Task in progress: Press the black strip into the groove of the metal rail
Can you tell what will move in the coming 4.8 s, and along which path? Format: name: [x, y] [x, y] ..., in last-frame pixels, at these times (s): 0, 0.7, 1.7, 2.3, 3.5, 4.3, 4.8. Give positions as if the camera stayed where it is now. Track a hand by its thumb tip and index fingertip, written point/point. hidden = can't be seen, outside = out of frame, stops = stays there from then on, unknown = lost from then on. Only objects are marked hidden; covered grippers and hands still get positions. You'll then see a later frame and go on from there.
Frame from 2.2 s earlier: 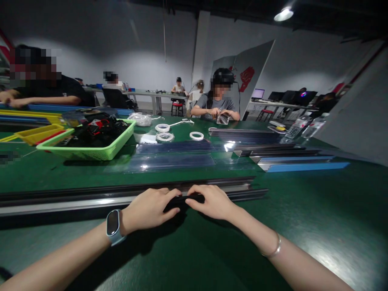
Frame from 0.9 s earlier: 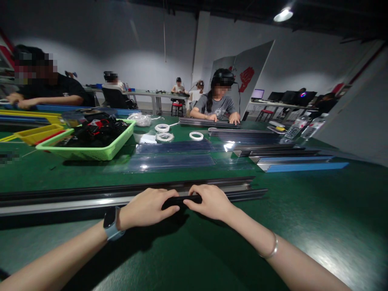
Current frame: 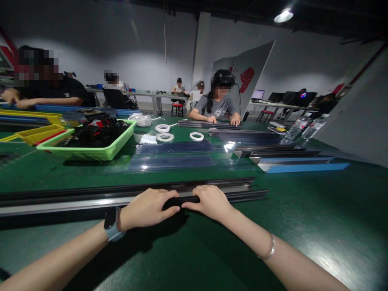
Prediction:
left hand: [179, 208]/[180, 200] [179, 208]/[181, 199] [171, 205]/[166, 204] [180, 205]/[174, 205] [181, 205]/[175, 204] [181, 206]/[179, 201] [180, 207]/[180, 199]

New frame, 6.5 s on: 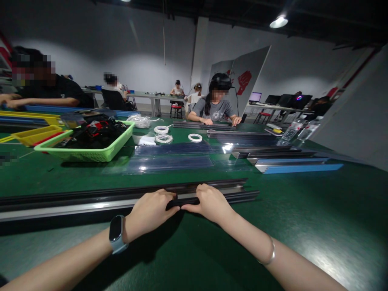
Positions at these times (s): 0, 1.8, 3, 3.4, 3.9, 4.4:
long metal rail with black strip: [124, 205] [118, 211] stops
left hand: [179, 207]/[177, 200] [175, 211]/[163, 212] [177, 212]/[180, 204] [177, 213]/[180, 202] [177, 213]/[180, 201] [177, 213]/[179, 204]
right hand: [184, 207]/[197, 196] [185, 216]/[193, 206] [185, 209]/[187, 199] [184, 209]/[184, 198] stops

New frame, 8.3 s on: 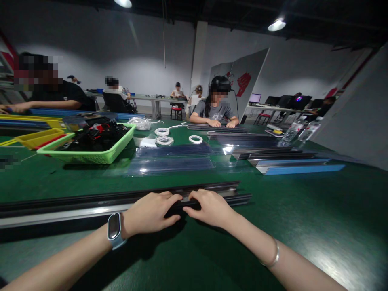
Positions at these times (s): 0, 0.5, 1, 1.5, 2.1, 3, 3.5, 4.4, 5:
left hand: [179, 216]/[184, 200] [179, 217]/[184, 201] [179, 217]/[184, 201] [179, 218]/[184, 202] [179, 218]/[183, 204] [179, 218]/[182, 205] [179, 218]/[182, 206] [180, 217]/[184, 204] [178, 218]/[178, 208]

